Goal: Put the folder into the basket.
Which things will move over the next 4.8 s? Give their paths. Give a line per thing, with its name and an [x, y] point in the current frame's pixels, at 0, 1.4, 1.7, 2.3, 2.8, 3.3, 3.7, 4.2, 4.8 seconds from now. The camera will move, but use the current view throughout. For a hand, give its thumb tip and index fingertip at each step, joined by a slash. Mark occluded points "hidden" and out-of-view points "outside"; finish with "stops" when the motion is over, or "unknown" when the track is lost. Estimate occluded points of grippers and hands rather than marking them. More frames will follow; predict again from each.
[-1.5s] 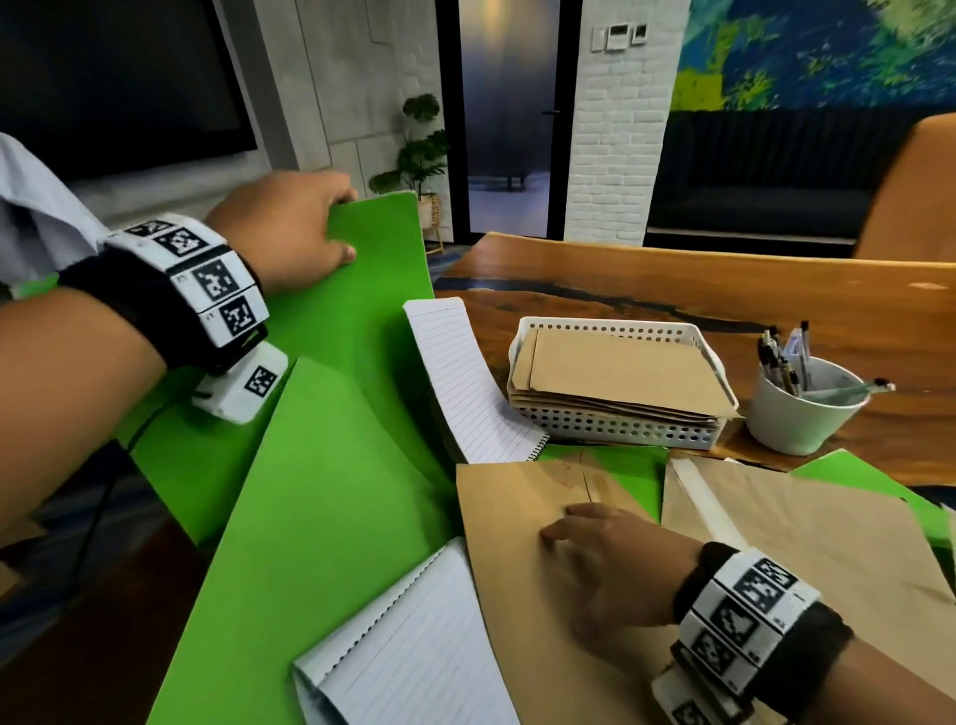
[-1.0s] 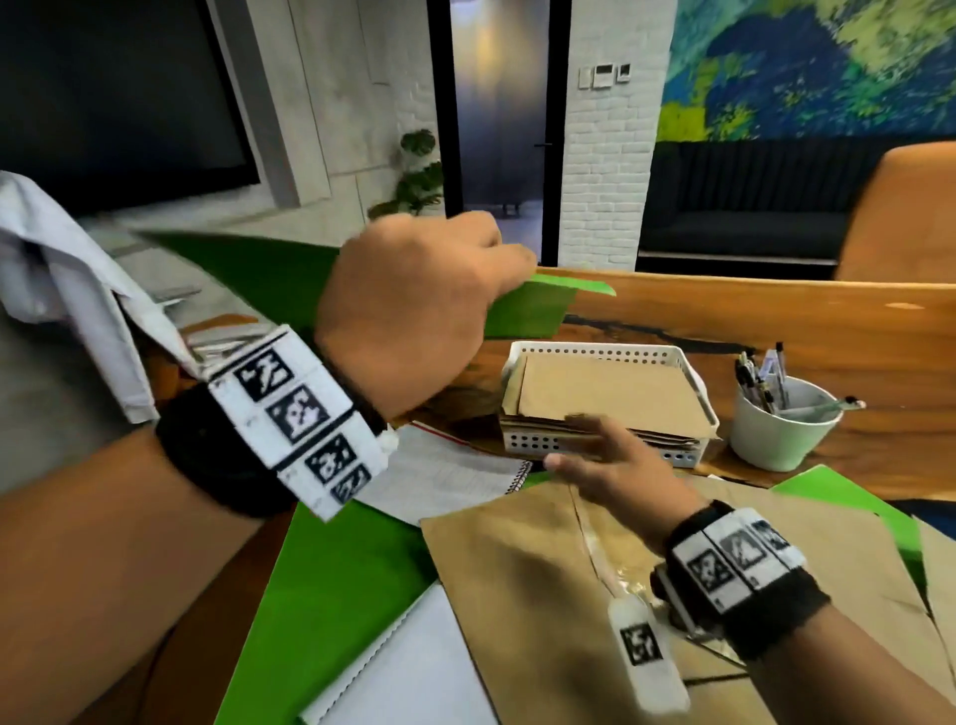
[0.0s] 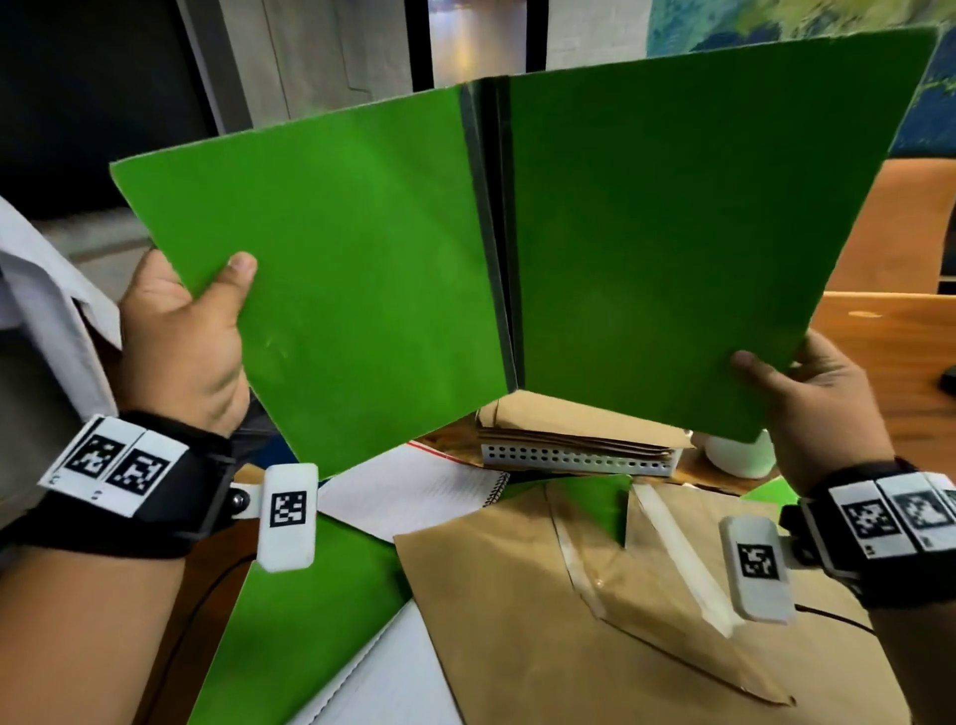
green folder: [500, 239] [302, 159] [471, 212] [545, 223] [501, 274] [496, 272] hidden hidden hidden
stack of brown envelopes: [583, 422] [567, 398] [557, 389] [565, 304] [566, 299] [560, 297] [566, 284] stops
stack of notebooks with yellow cover: hidden hidden hidden [584, 397] [584, 397] [565, 387] [578, 367] stops
brown envelope with clear tape: [568, 620] [568, 620] [568, 620] [568, 620] [568, 620] [568, 620] [568, 620] [568, 620] [526, 611]
left hand: [253, 257]/[223, 253] [303, 273]/[290, 260] [445, 298]/[431, 287] [499, 326]/[517, 313] [511, 332]/[504, 331] [494, 333]/[498, 341] [503, 334]/[497, 342] [489, 329]/[491, 335] [459, 509]/[446, 480]
right hand: [737, 359]/[743, 321] [600, 480]/[576, 419] [587, 460]/[577, 407] [625, 253]/[619, 223] [585, 344]/[584, 298] [581, 391]/[565, 375] [596, 336]/[591, 324] [593, 375]/[598, 362] [624, 570]/[611, 533]

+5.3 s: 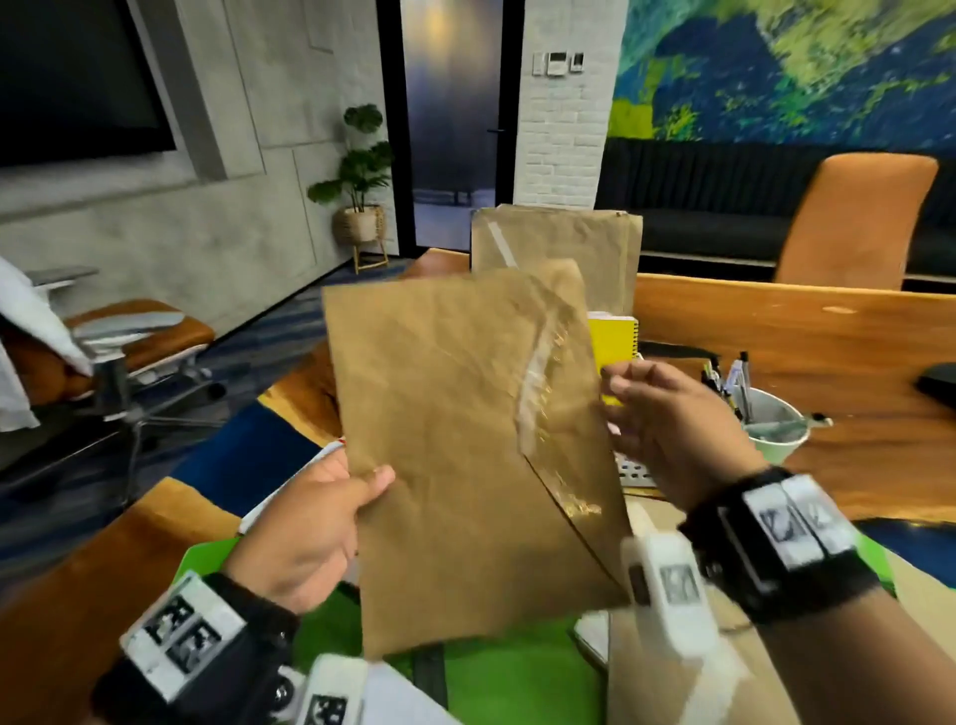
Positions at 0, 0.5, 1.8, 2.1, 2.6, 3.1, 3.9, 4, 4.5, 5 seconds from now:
stack of notebooks with yellow cover: [611, 344] [538, 356] [571, 367] stops
brown envelope with clear tape: [478, 456] [408, 168] [563, 275] stops
red steno notebook: [299, 481] [299, 481] [299, 481] [398, 524] [434, 520] [544, 506] [511, 470] [519, 482] [514, 467] [526, 464]
left hand: [389, 472]/[410, 453] [365, 232]/[371, 229] [439, 333]/[458, 324] [400, 515]/[437, 468] [442, 489]/[440, 463] [448, 449]/[462, 441] [449, 464]/[456, 455] [453, 466]/[460, 456] [496, 481]/[508, 460] [499, 485]/[512, 466]
right hand: [606, 390]/[600, 380] [557, 347]/[556, 322] [550, 319]/[565, 293] [598, 459]/[595, 438] [600, 484]/[581, 474] [607, 467]/[566, 464] [597, 459]/[581, 455] [603, 461]/[601, 441] [502, 551]/[534, 487] [498, 556]/[548, 491]

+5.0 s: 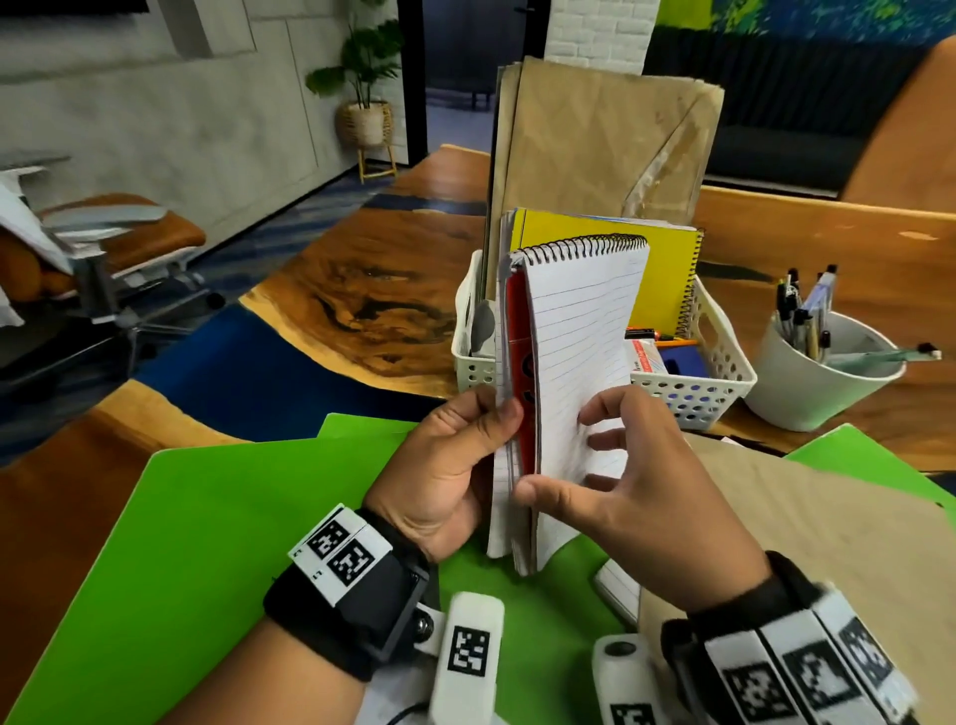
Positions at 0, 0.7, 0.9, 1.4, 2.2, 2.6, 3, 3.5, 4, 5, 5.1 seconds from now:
stack of notebooks with yellow cover: [657, 280] [657, 280] [657, 280] [657, 280] [588, 263] [576, 268] [587, 271] [618, 275] stops
red steno notebook: [568, 381] [528, 355] [517, 351] [544, 373] [478, 13] [566, 32] [583, 217] [616, 214] stops
green steno notebook: [428, 708] [428, 708] [428, 708] [428, 708] [428, 708] [428, 708] [428, 708] [428, 708] outside [590, 518] [599, 523]
left hand: [520, 409]/[536, 387] [471, 305]/[487, 313] [475, 284]/[510, 229] [420, 239]/[468, 235] [406, 65]/[412, 31] [478, 61]/[494, 19] [571, 199]/[579, 183] [572, 213]/[569, 210] outside/[393, 551] [438, 447]/[466, 429] [433, 464]/[471, 439]
right hand: [517, 496]/[581, 420] [867, 330]/[862, 303] outside outside/[925, 181] [620, 238]/[612, 202] [596, 248]/[610, 225] [634, 245]/[616, 222] [661, 286]/[647, 251] outside [671, 502]/[690, 450] [686, 506]/[710, 455]

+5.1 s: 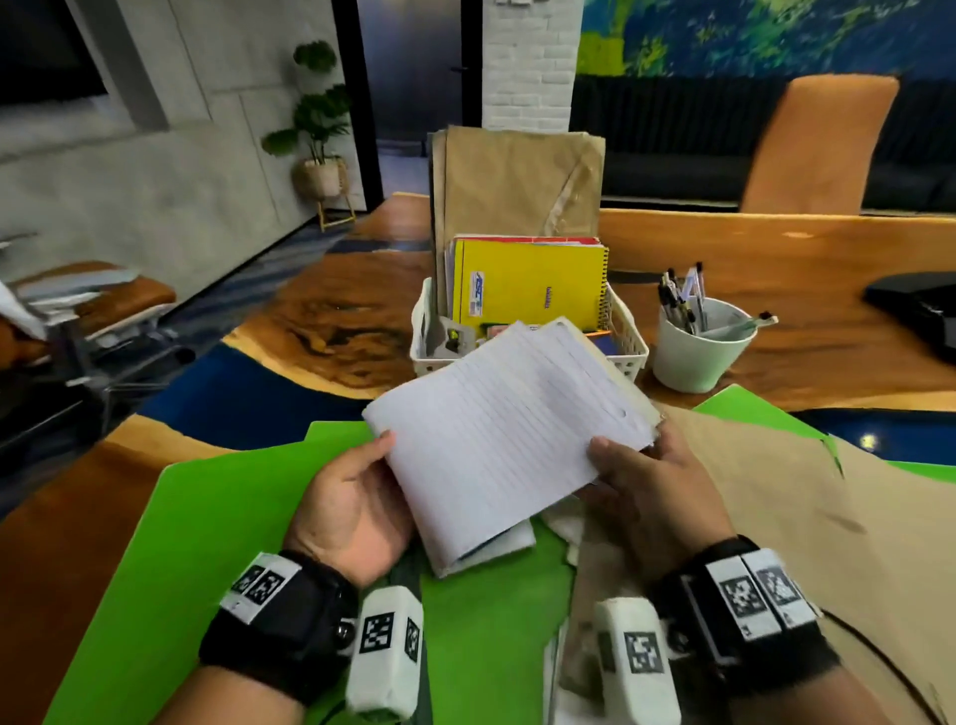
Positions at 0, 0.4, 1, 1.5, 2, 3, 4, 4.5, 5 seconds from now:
stack of notebooks with yellow cover: [529, 284] [529, 284] [529, 284] [529, 284] [529, 284] [529, 284] [519, 292] [524, 297] [520, 303]
green steno notebook: [505, 437] [511, 442] [506, 420] [585, 415] [439, 434] [378, 269] [501, 149] [517, 145] [534, 207]
left hand: [399, 436]/[429, 418] [418, 442]/[432, 404] [412, 433]/[417, 385] [464, 456]/[455, 433] [316, 379]/[298, 341] [300, 261]/[277, 245] [429, 163]/[426, 132] [445, 161]/[440, 130] [457, 204]/[469, 185]
right hand: [592, 445]/[608, 407] [600, 448]/[628, 400] [604, 439]/[586, 399] [760, 344]/[765, 317] [678, 468]/[601, 421] [507, 227]/[535, 235] [552, 294]/[543, 258] [556, 294]/[547, 260] [558, 283]/[550, 268]

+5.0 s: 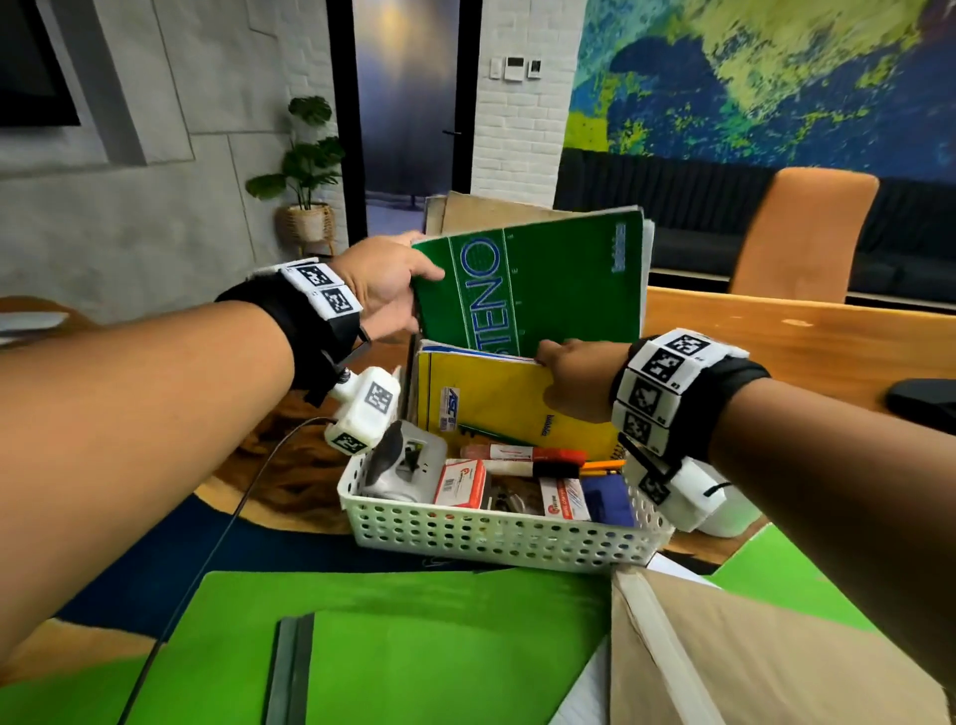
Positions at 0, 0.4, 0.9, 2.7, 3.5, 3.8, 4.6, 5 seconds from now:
stack of notebooks with yellow cover: [508, 404] [509, 402] [527, 397] [497, 388] [499, 395] [501, 395] [505, 392] [530, 405]
green steno notebook: [530, 292] [495, 339] [528, 346] stops
brown envelope with white tape: [747, 658] [747, 658] [747, 658] [455, 121] [433, 151] [541, 235] [522, 283] [532, 275]
left hand: [437, 282]/[453, 260] [438, 336]/[459, 328] [443, 352]/[456, 357] [375, 165]/[370, 169] [408, 228]/[412, 218] [468, 279]/[458, 286] [447, 325]/[406, 331] [420, 279]/[425, 294]
right hand: [558, 387]/[546, 363] [562, 386]/[542, 355] [594, 392]/[590, 348] [529, 371]/[528, 342] [533, 378]/[528, 357] [539, 378]/[530, 356] [538, 380]/[530, 359] [533, 372]/[541, 311]

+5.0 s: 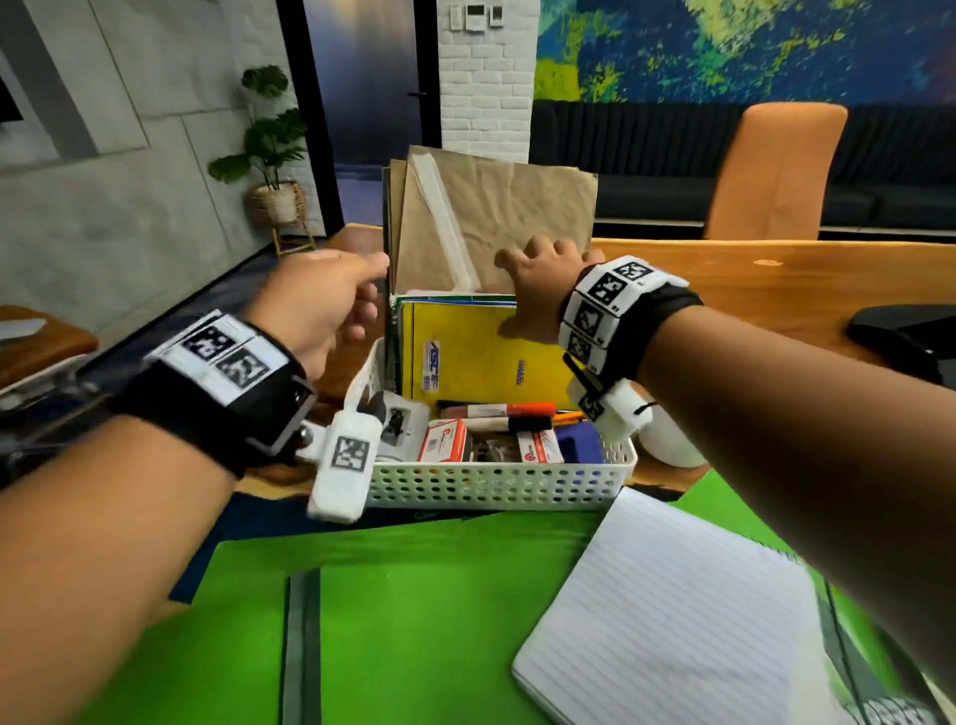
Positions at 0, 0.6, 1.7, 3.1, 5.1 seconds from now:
orange steno notebook: [672, 620] [674, 660] [446, 519] [473, 562] [497, 268]
left hand: [382, 255]/[389, 269] [418, 555]/[444, 541] [400, 531]/[402, 486] [425, 545]/[432, 525] [443, 254]/[463, 230]
right hand: [502, 334]/[506, 275] [715, 567]/[726, 532] [525, 555]/[547, 498] [532, 292]/[565, 170] [516, 357]/[513, 330]

